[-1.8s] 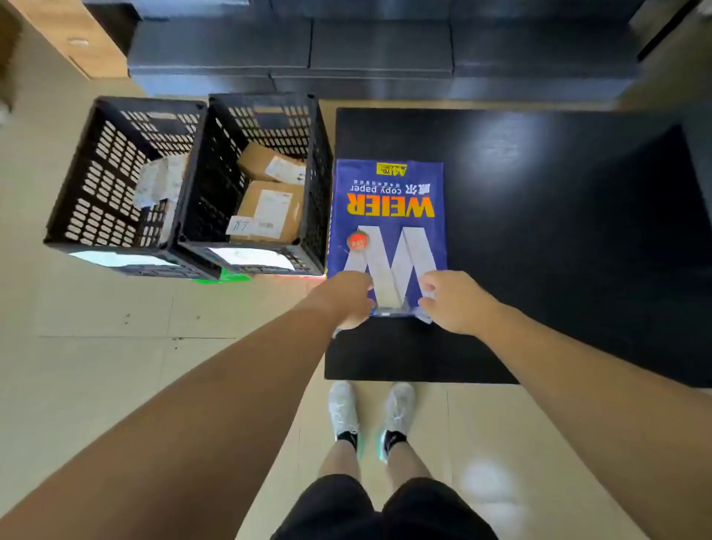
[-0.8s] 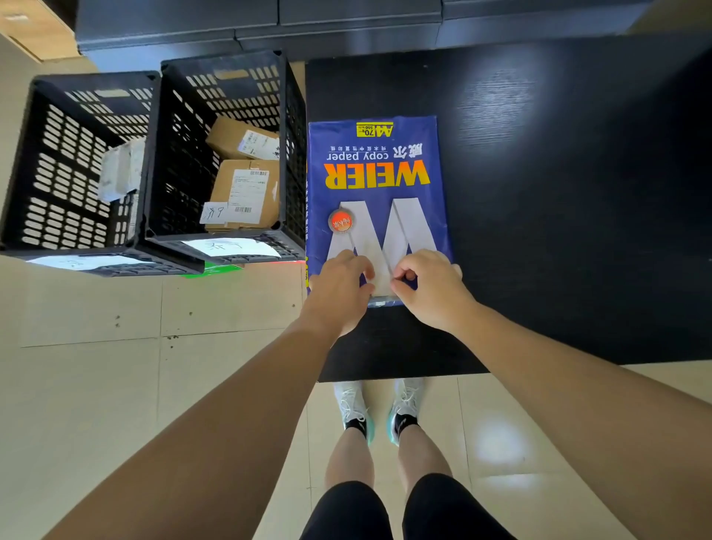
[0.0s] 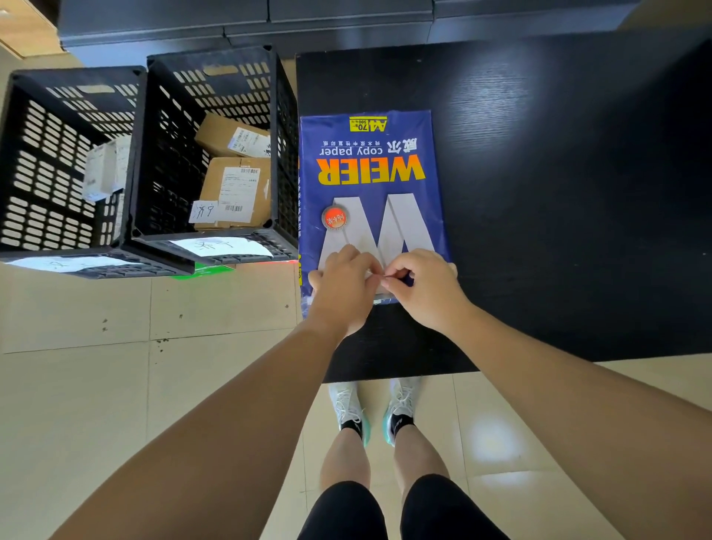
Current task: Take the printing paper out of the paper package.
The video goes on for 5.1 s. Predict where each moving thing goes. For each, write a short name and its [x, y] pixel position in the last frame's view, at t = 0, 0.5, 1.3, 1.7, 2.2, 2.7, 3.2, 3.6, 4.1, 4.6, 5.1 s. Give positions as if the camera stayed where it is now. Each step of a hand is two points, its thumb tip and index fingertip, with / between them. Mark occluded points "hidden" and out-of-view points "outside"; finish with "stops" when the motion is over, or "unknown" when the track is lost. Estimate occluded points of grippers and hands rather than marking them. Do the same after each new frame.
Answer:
left hand: [371, 268]/[378, 274] [368, 281]/[376, 281] [367, 318]/[374, 326] [371, 338]/[382, 336] [367, 328]/[365, 321] [376, 280]/[378, 287] [379, 270]/[380, 279] stops
right hand: [382, 275]/[383, 271] [389, 288]/[387, 289] [404, 319]/[400, 326] [398, 330]/[397, 335] [390, 315]/[395, 315] [394, 317]/[405, 310] [449, 293]/[452, 287] [446, 292]/[449, 282] [445, 289]/[449, 286] [445, 285]/[443, 288] [448, 288]/[440, 296]

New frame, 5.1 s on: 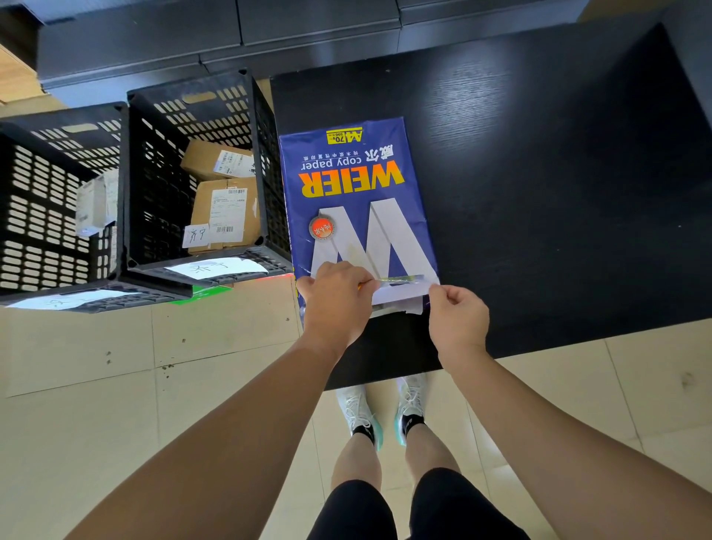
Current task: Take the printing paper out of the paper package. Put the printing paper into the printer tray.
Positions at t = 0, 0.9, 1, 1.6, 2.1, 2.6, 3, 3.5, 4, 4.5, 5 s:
stack of white printing paper: [400, 293] [378, 320] [378, 322] [386, 341] [395, 368] [406, 442] outside hidden hidden hidden hidden
left hand: [369, 272]/[371, 280] [327, 333]/[335, 350] [328, 338]/[337, 351] [344, 332]/[342, 335] [345, 372]/[350, 377] [355, 466]/[360, 452] outside outside unknown
right hand: [437, 285]/[430, 293] [434, 302]/[427, 302] [435, 305]/[427, 305] [425, 309]/[423, 309] [445, 348]/[439, 348] [472, 451]/[464, 444] outside outside unknown

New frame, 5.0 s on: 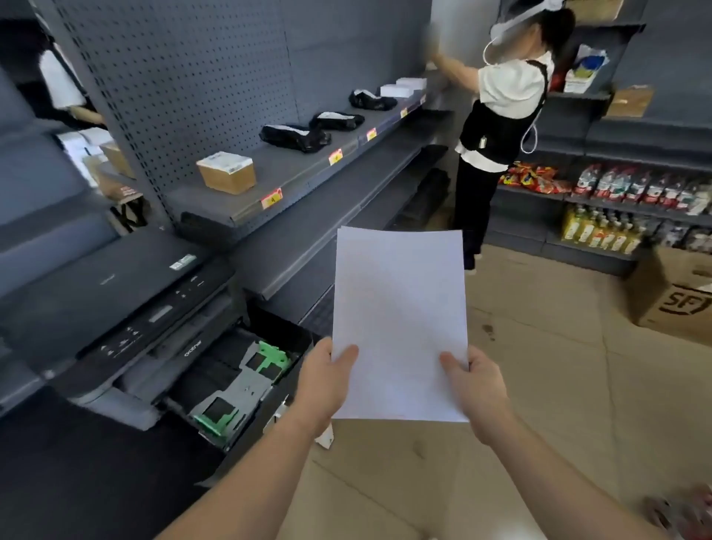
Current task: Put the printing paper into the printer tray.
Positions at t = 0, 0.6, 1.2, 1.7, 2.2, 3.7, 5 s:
stack of white printing paper: [400, 323] [251, 339] [257, 378] [250, 378] [238, 379] stops
left hand: [353, 345]/[358, 349] [223, 373]/[230, 370] [243, 410]/[247, 409] [231, 408]/[234, 404] [216, 403]/[220, 406] [213, 405]/[207, 409] [213, 415]/[200, 415]
right hand: [447, 352]/[443, 354] [292, 328]/[289, 331] [283, 354]/[282, 355] [273, 355]/[273, 357] [259, 357]/[261, 360] [256, 358]/[257, 361] [265, 353]/[265, 359]

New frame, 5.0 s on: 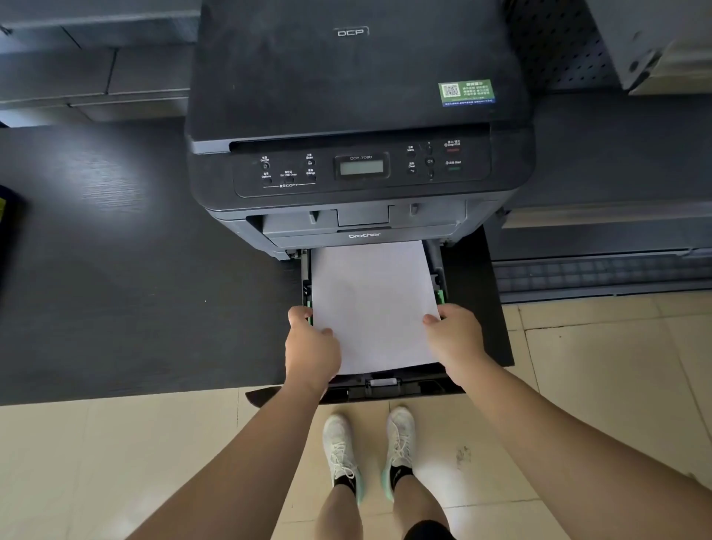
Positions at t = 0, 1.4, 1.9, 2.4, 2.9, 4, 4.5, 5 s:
left hand: [321, 333]/[313, 314] [330, 336]/[333, 322] [324, 332]/[326, 319] [305, 324]/[307, 314] [310, 324]/[311, 318] [304, 328]/[310, 320] [305, 326]/[311, 321] [293, 352]/[276, 323]
right hand: [433, 318]/[425, 327] [428, 330]/[425, 318] [437, 317]/[434, 312] [441, 317]/[445, 312] [439, 318]/[441, 319] [440, 318]/[442, 321] [439, 316]/[441, 321] [461, 348]/[470, 320]

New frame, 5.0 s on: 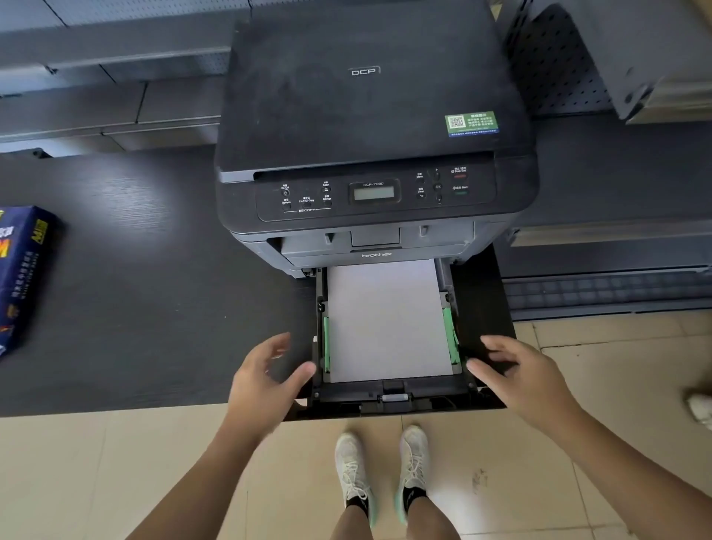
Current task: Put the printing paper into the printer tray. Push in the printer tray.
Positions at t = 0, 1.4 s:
black printer tray with green guides: [389, 338] [377, 275]
left hand: [309, 367]/[292, 339] [298, 281]/[291, 273]
right hand: [472, 364]/[481, 337] [455, 271]/[462, 263]

